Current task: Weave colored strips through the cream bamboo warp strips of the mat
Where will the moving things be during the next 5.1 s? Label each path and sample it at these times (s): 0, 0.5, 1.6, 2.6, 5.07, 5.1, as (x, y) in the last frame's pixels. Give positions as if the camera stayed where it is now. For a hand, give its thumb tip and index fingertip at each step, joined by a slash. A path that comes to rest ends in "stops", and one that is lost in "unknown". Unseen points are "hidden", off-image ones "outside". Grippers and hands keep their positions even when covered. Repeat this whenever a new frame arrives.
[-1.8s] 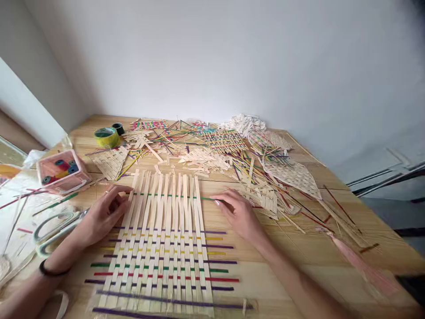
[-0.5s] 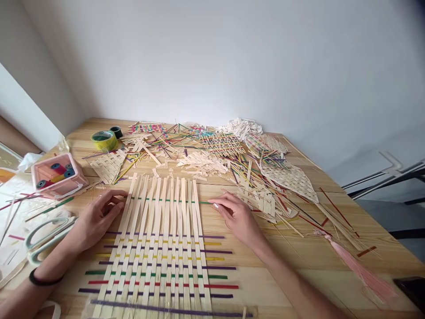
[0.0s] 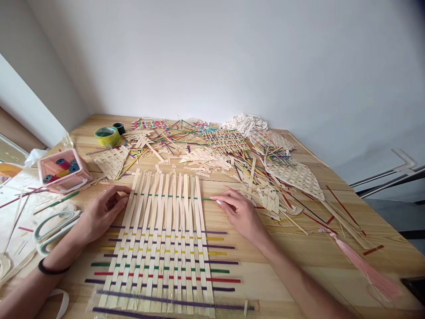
left hand: (129, 199)/(131, 192) (129, 196)/(129, 191) (130, 199)/(130, 192) (122, 192)/(121, 192) (126, 202)/(126, 199) (126, 202)/(126, 199)

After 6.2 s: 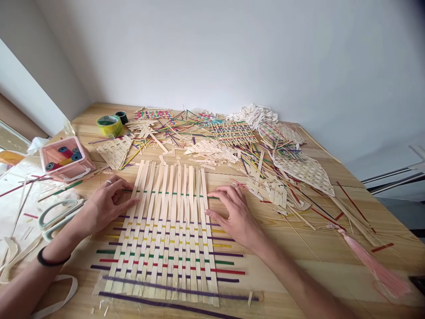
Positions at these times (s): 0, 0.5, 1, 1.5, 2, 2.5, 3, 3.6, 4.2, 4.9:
left hand: (139, 199)/(133, 192) (133, 193)/(132, 193) (130, 192)/(130, 190) (128, 190)/(131, 192) (130, 192)/(130, 192) (135, 194)/(132, 192) (130, 191)/(132, 191) stops
right hand: (208, 209)/(208, 198) (216, 203)/(209, 201) (219, 201)/(209, 200) (218, 201)/(209, 201) (217, 203)/(209, 204) (216, 203)/(210, 203) (217, 200)/(210, 203) stops

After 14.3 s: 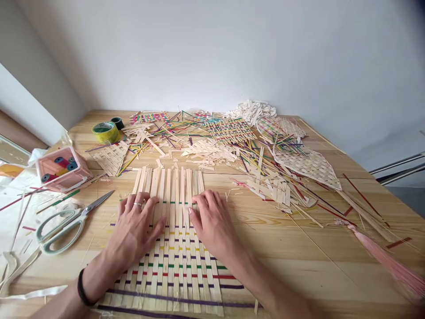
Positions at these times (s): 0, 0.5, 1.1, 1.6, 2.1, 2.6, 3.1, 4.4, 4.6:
left hand: (161, 216)/(160, 203) (159, 214)/(156, 200) (156, 212)/(153, 199) (154, 211)/(151, 200) (157, 210)/(152, 201) (158, 210)/(151, 207) (158, 211)/(150, 209) (155, 212)/(151, 208) (155, 214)/(153, 207)

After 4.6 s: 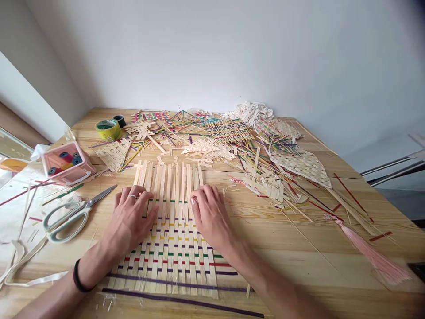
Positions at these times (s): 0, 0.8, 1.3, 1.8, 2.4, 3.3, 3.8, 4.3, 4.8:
left hand: (156, 206)/(154, 200) (173, 235)/(178, 207) (173, 232)/(176, 207) (161, 226)/(168, 206) (127, 211)/(128, 191) (133, 219)/(135, 198) stops
right hand: (194, 199)/(191, 203) (176, 220)/(172, 209) (178, 218)/(175, 205) (177, 220)/(173, 207) (211, 218)/(205, 203) stops

